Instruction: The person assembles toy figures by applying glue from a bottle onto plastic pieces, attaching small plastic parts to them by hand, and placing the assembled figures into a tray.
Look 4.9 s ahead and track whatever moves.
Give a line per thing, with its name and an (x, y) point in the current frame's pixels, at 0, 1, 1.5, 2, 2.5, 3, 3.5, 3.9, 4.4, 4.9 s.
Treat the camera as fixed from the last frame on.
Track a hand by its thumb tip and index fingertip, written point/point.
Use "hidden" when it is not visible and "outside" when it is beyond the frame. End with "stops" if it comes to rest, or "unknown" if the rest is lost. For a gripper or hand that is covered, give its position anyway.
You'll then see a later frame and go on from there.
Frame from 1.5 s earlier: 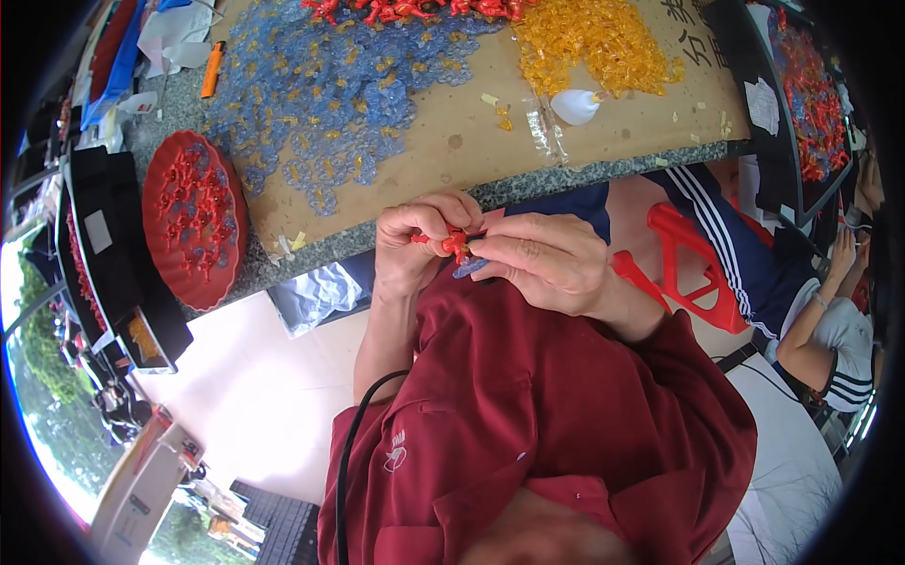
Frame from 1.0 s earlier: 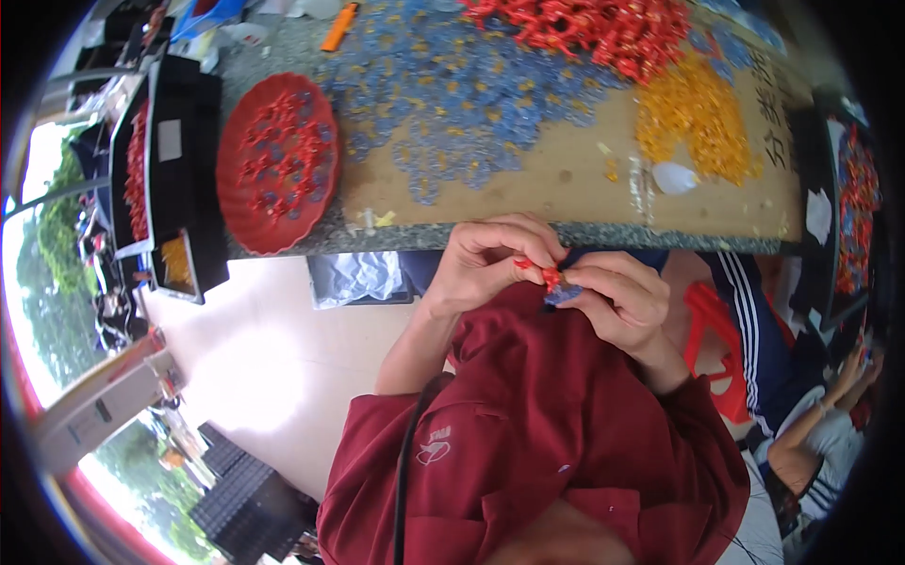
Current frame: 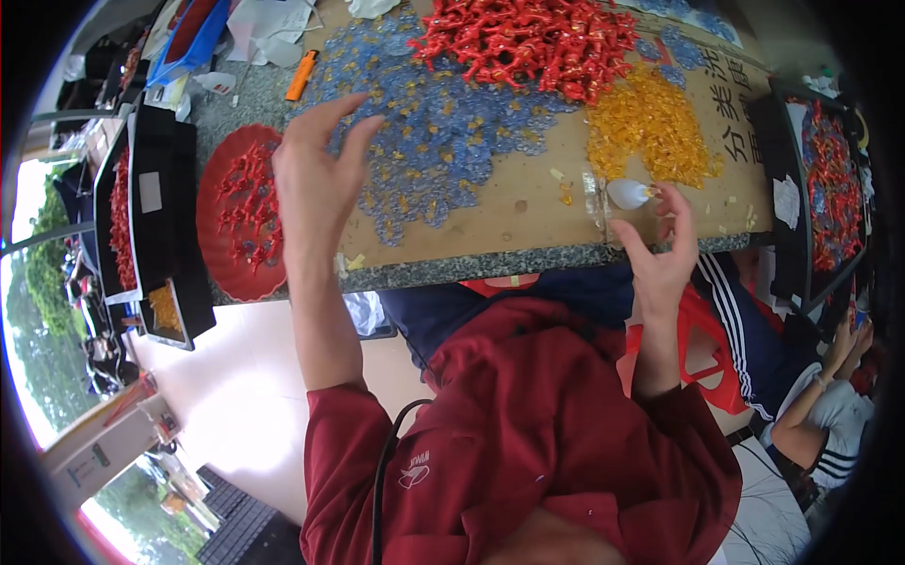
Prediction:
white glue bottle with yellow nozzle: (629, 194) (596, 251) (595, 270) (596, 272) (597, 269) (640, 212) (627, 198) stops
red plastic toy figure: hidden (490, 227) (483, 243) (489, 243) (490, 244) (489, 246) (463, 258) (437, 261) (472, 246) (486, 250)
translucent blue toy base: hidden hidden hidden hidden hidden hidden hidden (463, 191) (507, 243) (534, 232)
left hand: (374, 121)/(357, 99) (476, 227)/(489, 211) (487, 254)/(482, 225) (495, 257)/(490, 228) (491, 257)/(486, 229) (460, 249)/(478, 230) (450, 263)/(448, 232) (427, 273)/(427, 249) (460, 255)/(460, 232) (473, 257)/(476, 237)
right hand: (632, 216)/(661, 191) (574, 255)/(593, 205) (569, 282)/(580, 240) (571, 284)/(581, 244) (574, 280)/(584, 241) (621, 219)/(638, 191) (621, 233)/(647, 221) (472, 200)/(483, 192) (514, 258)/(509, 229) (542, 251)/(529, 220)

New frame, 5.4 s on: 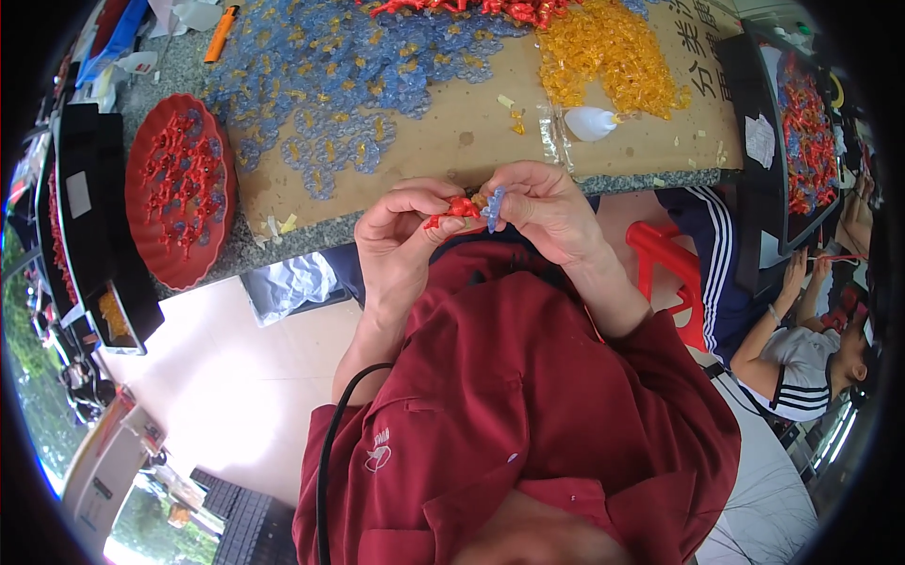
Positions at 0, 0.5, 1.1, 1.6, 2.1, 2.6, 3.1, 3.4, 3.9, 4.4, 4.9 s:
white glue bottle with yellow nozzle: (590, 123) (590, 123) (590, 123) (590, 123) (590, 123) (590, 123) (590, 123) (590, 123) (590, 123) (590, 123) (609, 133)
red plastic toy figure: (458, 210) (462, 213) (466, 219) (476, 221) (472, 221) (464, 232) (466, 239) (464, 253) (191, 223) stops
translucent blue toy base: (492, 209) (492, 213) (492, 227) (507, 224) (499, 238) (486, 259) (487, 260) (497, 262) (209, 236) (208, 229) (208, 229)
left hand: (458, 224)/(441, 208) (459, 225)/(448, 211) (466, 232)/(453, 224) (474, 233)/(465, 227) (474, 231)/(463, 219) (467, 251)/(460, 239) (465, 241)/(464, 240) (459, 258)/(453, 250) (196, 233)/(182, 225) (347, 28)/(337, 9) outside
right hand: (512, 199)/(495, 181) (507, 211)/(490, 192) (500, 223)/(488, 199) (514, 228)/(507, 205) (501, 240)/(503, 217) (494, 257)/(498, 235) (493, 255)/(497, 237) (483, 268)/(481, 242) (542, 191)/(541, 161) (582, 143)/(604, 114) (582, 140)/(604, 106)

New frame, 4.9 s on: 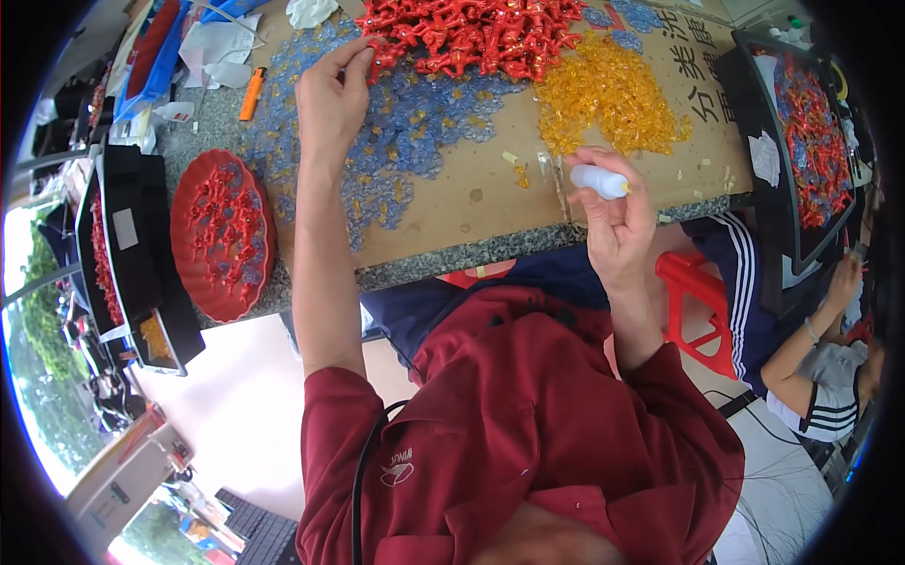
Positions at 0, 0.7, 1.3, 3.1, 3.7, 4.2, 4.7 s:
white glue bottle with yellow nozzle: (600, 181) (552, 210) (598, 195) (560, 230) (550, 254) (537, 260) (543, 263)
red plastic toy figure: (383, 54) (423, 202) (471, 205) (512, 153) stops
left hand: (374, 55)/(373, 41) (407, 211)/(419, 187) (459, 209)/(467, 190) (426, 242)/(429, 217) (422, 245)/(444, 227) (425, 244)/(451, 237) (435, 240)/(464, 230)
right hand: (577, 190)/(595, 154) (534, 219)/(540, 178) (583, 197)/(590, 170) (545, 243)/(546, 202) (534, 268)/(536, 225) (519, 272)/(525, 234) (526, 273)/(529, 237)

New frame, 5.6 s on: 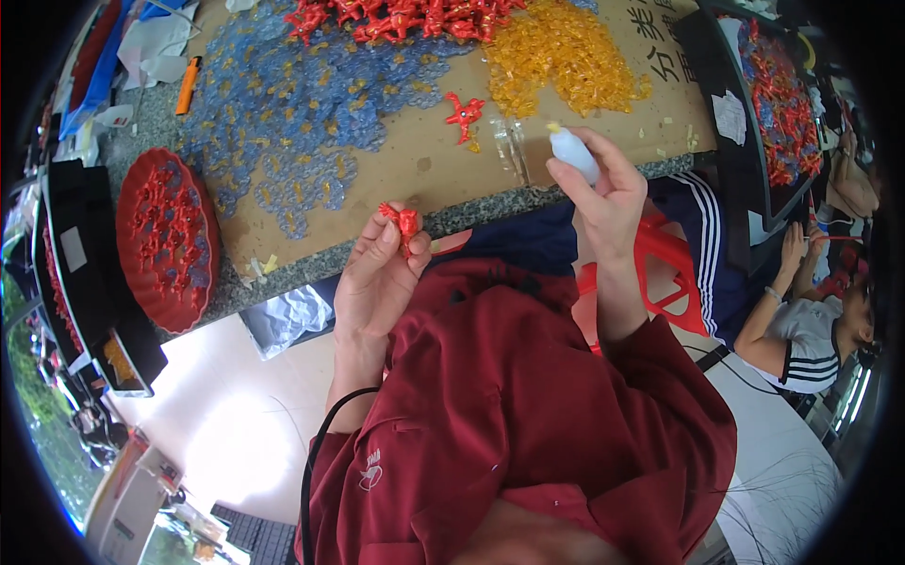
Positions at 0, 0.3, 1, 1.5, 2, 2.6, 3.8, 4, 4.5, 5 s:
white glue bottle with yellow nozzle: (573, 154) (551, 126) stops
red plastic toy figure: (404, 223) (401, 223) (364, 244) (364, 238) (383, 219) (402, 245) (415, 260) (414, 268) (419, 273) (164, 278)
translucent blue toy base: hidden hidden (345, 165) (379, 178) (414, 202) (443, 240) (443, 273) (438, 284) (441, 284) (180, 271)
left hand: (385, 228)/(397, 206) (385, 233)/(392, 210) (354, 254)/(359, 233) (354, 247)/(358, 225) (373, 229)/(379, 206) (407, 260)/(382, 234) (424, 273)/(405, 262) (415, 276)/(399, 272) (418, 266)/(414, 268) (167, 285)/(150, 273)
right hand: (552, 166)/(559, 135) (539, 138)/(557, 115) (364, 175)/(353, 164) (392, 191)/(385, 166) (428, 220)/(407, 187) (452, 240)/(434, 219) (447, 275)/(441, 248) (446, 283)/(442, 262) (449, 281)/(440, 264) (461, 223)/(453, 188)

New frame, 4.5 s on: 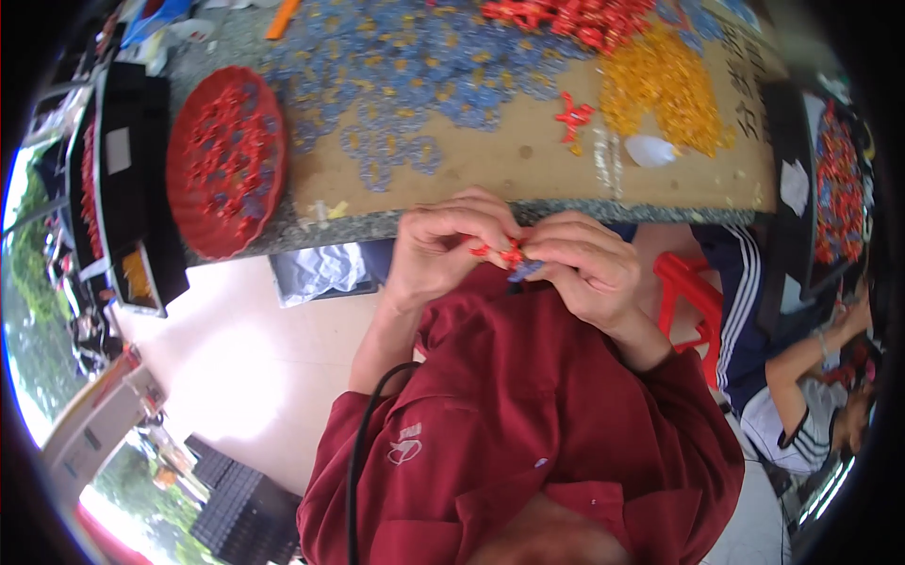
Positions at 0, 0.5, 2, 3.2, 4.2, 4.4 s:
red plastic toy figure: (573, 116) (573, 116) (597, 161) (803, 247) stops
red plastic toy figure: (506, 254) (223, 193) hidden hidden hidden hidden
translucent blue toy base: (525, 270) (243, 190) hidden hidden hidden hidden
left hand: (504, 247)/(504, 248) (224, 201)/(208, 184) (453, 198)/(458, 188) (514, 182)/(519, 174) stops
right hand: (531, 270)/(533, 251) (555, 217)/(557, 182) (593, 151)/(609, 140) (813, 259)/(808, 253) stops

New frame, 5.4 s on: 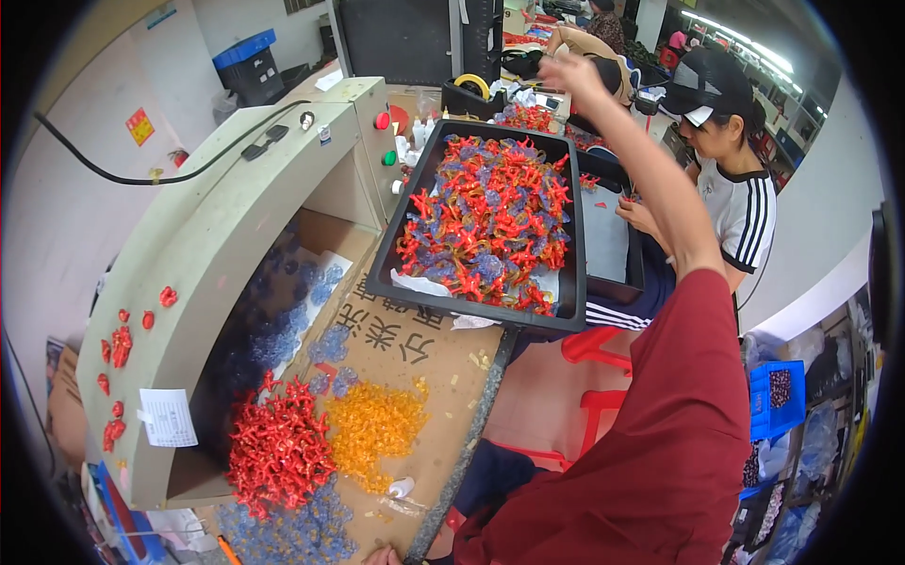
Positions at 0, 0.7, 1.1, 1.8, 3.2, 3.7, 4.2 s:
white glue bottle with yellow nozzle: (400, 489) (400, 489) (400, 489) (413, 489) (427, 556) stops
red plastic toy figure: hidden hidden hidden (298, 509) outside stops
left hand: (391, 546)/(389, 540) (393, 550)/(391, 549) (366, 555)/(358, 551) (308, 512)/(289, 511) outside/(390, 562) stops
right hand: (544, 58)/(543, 55) (485, 429)/(472, 426) (422, 500)/(399, 473) (414, 494)/(403, 481) (431, 561)/(408, 546) stops

